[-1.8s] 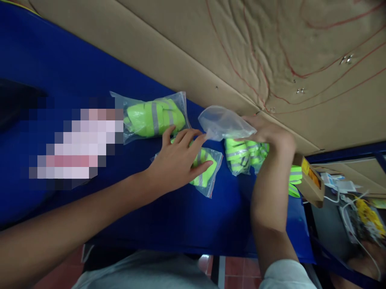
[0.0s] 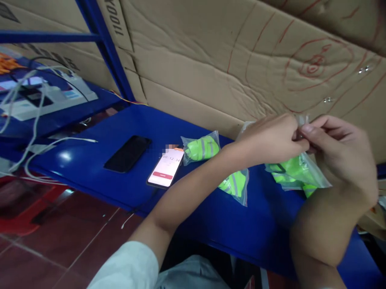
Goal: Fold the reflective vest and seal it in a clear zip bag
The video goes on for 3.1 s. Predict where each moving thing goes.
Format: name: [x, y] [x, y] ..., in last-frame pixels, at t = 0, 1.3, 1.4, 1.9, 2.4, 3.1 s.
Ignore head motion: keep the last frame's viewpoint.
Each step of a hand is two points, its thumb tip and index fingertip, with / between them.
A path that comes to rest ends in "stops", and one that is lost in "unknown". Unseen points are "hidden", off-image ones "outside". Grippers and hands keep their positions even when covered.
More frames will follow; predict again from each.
clear zip bag with folded neon vest: [297, 167] [278, 156] [273, 156] [269, 154] [263, 148] [287, 123]
left hand: [305, 141]/[289, 150] [281, 133]/[280, 147] [280, 135]/[279, 147] [274, 138]/[270, 147] [272, 130]/[263, 134] [262, 100]/[261, 109]
right hand: [296, 129]/[305, 136] [284, 136]/[284, 141] [284, 136]/[284, 141] [276, 137]/[274, 142] [274, 140]/[283, 150] [280, 125]/[265, 141]

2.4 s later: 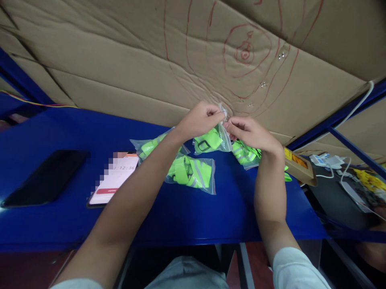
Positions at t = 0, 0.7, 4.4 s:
clear zip bag with folded neon vest: [212, 137] [225, 109] [245, 158]
left hand: [219, 118]/[210, 123] [203, 88]/[203, 99] [219, 148]/[219, 149]
right hand: [220, 127]/[231, 136] [229, 112]/[221, 130] [242, 133]/[239, 137]

